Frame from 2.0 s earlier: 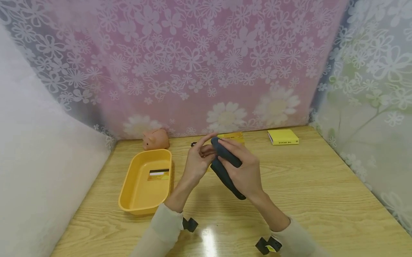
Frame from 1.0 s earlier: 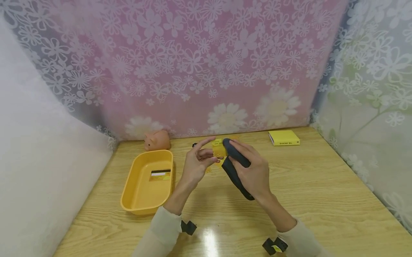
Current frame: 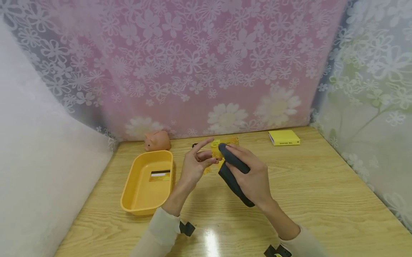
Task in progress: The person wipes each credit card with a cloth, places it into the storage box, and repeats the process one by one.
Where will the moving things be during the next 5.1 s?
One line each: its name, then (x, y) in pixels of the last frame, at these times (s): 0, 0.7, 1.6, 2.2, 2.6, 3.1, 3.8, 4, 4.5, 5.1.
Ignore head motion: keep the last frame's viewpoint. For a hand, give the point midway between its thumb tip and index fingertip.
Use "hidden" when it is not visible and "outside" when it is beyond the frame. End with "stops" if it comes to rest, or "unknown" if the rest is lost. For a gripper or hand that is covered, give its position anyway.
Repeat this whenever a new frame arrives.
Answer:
dark folded cloth: (234, 172) (229, 173) (251, 167) (252, 166) (251, 165) (248, 164) (236, 167) (228, 169) (221, 172) (228, 169)
yellow credit card: (223, 146) (228, 147) (219, 150) (218, 150) (217, 152) (219, 150) (221, 145) stops
right hand: (231, 156) (226, 156) (249, 148) (250, 147) (250, 146) (246, 145) (232, 151) (224, 153) (217, 157) (225, 153)

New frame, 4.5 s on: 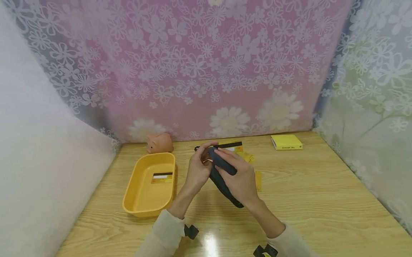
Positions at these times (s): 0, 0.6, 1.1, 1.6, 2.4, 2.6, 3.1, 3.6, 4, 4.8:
dark folded cloth: (223, 175) (231, 172) (244, 168) (247, 166) (227, 174) (231, 174) (248, 171) (236, 175) (224, 179) (244, 173)
yellow credit card: (228, 149) (226, 149) (224, 150) (224, 148) (231, 148) (229, 149) (222, 154) (223, 153) (228, 153) (221, 157)
right hand: (220, 160) (228, 156) (243, 150) (245, 148) (224, 158) (228, 157) (246, 153) (234, 158) (220, 163) (242, 156)

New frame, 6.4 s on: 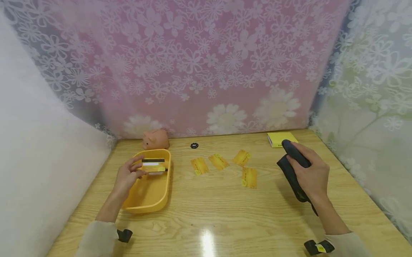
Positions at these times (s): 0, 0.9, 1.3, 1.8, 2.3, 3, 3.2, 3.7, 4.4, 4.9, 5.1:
dark folded cloth: (294, 168) (294, 169) (294, 170) (282, 164) (275, 153) (269, 150) (267, 151) (269, 151) (265, 153) (259, 154) (256, 155)
yellow credit card: (153, 166) (158, 172) stops
yellow credit card: (250, 178) (250, 178) (250, 178) (250, 178) (250, 178) (251, 179) (252, 181) (249, 184) (226, 155) (215, 140) (214, 138)
left hand: (149, 162) (156, 168) (156, 170) (183, 153) (239, 164) (256, 179) (255, 180) (252, 184) (228, 152) (215, 140) (213, 139)
right hand: (294, 149) (293, 150) (293, 150) (281, 145) (277, 134) (271, 129) (270, 130) (272, 131) (266, 133) (259, 135) (257, 136)

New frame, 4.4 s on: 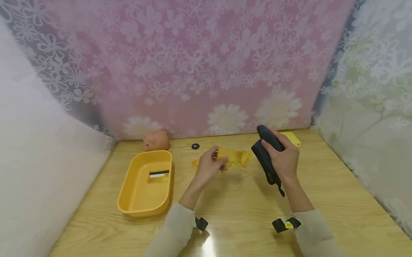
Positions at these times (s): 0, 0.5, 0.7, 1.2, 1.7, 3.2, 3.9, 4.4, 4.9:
dark folded cloth: (268, 154) (262, 156) (259, 157) (243, 164) (231, 171) (236, 168) (234, 170) (248, 163) (243, 163)
yellow credit card: (229, 157) (219, 143) (217, 141) (223, 142) (233, 143) (228, 146) (231, 146) (226, 145) (225, 145)
left hand: (230, 153) (217, 141) (215, 140) (222, 142) (226, 147) (224, 145) (225, 146) (221, 145) (221, 144)
right hand: (269, 134) (262, 136) (260, 137) (242, 144) (227, 154) (235, 150) (231, 152) (247, 143) (242, 145)

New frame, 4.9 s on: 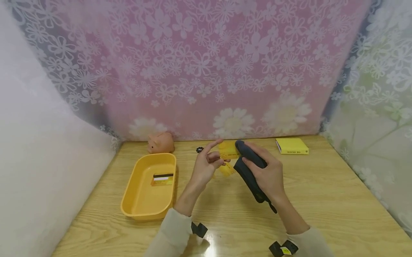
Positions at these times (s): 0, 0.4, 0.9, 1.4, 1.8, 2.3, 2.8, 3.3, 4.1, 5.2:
dark folded cloth: (250, 170) (237, 178) (239, 178) (257, 168) (262, 165) (262, 165) (262, 165) (259, 165) (237, 178) (257, 167)
right hand: (248, 151) (234, 160) (235, 160) (255, 148) (262, 145) (262, 144) (262, 144) (259, 145) (234, 160) (257, 146)

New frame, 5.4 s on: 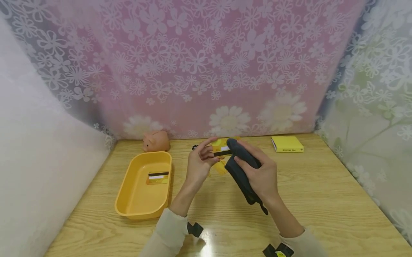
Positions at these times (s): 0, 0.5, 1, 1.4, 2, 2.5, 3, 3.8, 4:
dark folded cloth: (243, 170) (230, 178) (241, 171) (248, 168) (243, 170) (232, 179) (245, 170) (270, 159) (274, 161)
yellow credit card: (226, 147) (233, 149) (230, 149) (228, 149) (226, 149) (235, 150) (226, 149) (232, 148) (231, 157)
right hand: (242, 150) (228, 159) (239, 151) (247, 147) (241, 150) (230, 159) (244, 150) (271, 138) (274, 140)

